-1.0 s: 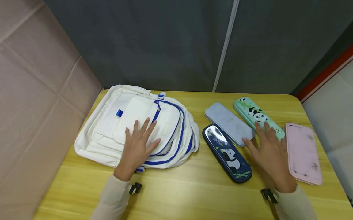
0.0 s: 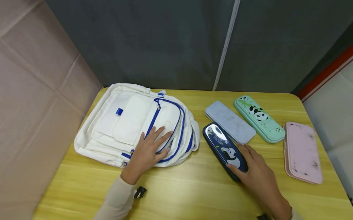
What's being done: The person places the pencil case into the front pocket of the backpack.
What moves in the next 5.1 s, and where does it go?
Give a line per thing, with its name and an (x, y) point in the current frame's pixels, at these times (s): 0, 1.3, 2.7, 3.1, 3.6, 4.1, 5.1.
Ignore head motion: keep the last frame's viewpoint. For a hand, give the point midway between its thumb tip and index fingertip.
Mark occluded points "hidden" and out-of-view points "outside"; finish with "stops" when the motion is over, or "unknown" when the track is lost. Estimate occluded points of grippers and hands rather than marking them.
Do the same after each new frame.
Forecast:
dark blue panda pencil case: (227, 152) (226, 151) (224, 149) (222, 145) (215, 143) (198, 144) (173, 141)
left hand: (170, 142) (171, 145) (162, 141) (158, 139) (154, 136) (147, 132) (140, 128)
right hand: (233, 155) (229, 162) (233, 159) (231, 156) (224, 154) (208, 154) (182, 149)

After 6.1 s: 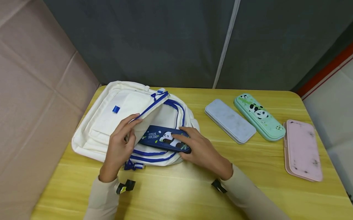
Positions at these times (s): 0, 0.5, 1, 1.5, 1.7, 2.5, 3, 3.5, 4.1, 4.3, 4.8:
dark blue panda pencil case: (165, 139) (167, 139) (166, 139) (157, 137) (155, 137) (153, 138) (152, 137) (150, 137) stops
right hand: (175, 146) (182, 147) (181, 147) (173, 145) (171, 145) (171, 145) (169, 145) (164, 144) (158, 144) (156, 144) (153, 142)

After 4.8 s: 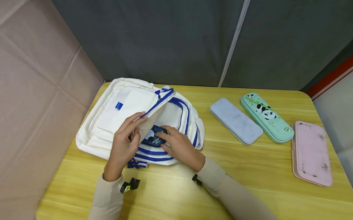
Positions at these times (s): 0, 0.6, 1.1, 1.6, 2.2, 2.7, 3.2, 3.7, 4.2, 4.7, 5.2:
light blue pencil case: (237, 121) (237, 121) (237, 121) (237, 121) (237, 121) (236, 121) (235, 120) (231, 122) (223, 123) stops
right hand: (157, 141) (156, 140) (167, 139) (192, 135) (217, 130) (238, 129) (241, 129) (236, 131) (229, 133) stops

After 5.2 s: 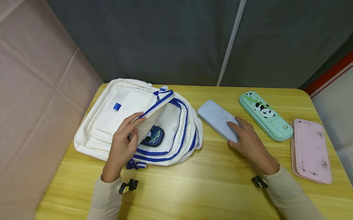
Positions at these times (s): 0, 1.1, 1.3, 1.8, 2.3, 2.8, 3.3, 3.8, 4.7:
light blue pencil case: (221, 122) (220, 119) (220, 117) (216, 115) (203, 115) (187, 119) (179, 118) (173, 118) (174, 118)
right hand: (229, 133) (228, 129) (227, 128) (224, 126) (212, 127) (198, 129) (189, 128) (180, 127) (187, 127)

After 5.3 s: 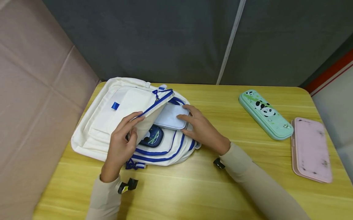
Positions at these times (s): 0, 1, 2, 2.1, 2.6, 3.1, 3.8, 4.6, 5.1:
light blue pencil case: (169, 117) (168, 116) (165, 115) stops
right hand: (179, 125) (176, 123) (170, 121) (169, 121) (167, 120) (164, 119) (166, 121) (183, 119) (206, 118)

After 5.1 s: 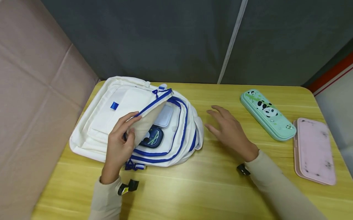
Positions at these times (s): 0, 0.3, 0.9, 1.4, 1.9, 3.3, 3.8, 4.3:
mint green panda pencil case: (268, 115) (268, 115) (268, 115) (268, 115) (267, 114) (258, 115) (245, 116) (229, 120)
right hand: (207, 119) (222, 119) (245, 119) (261, 119) (268, 121) (255, 125) (246, 128) (232, 133)

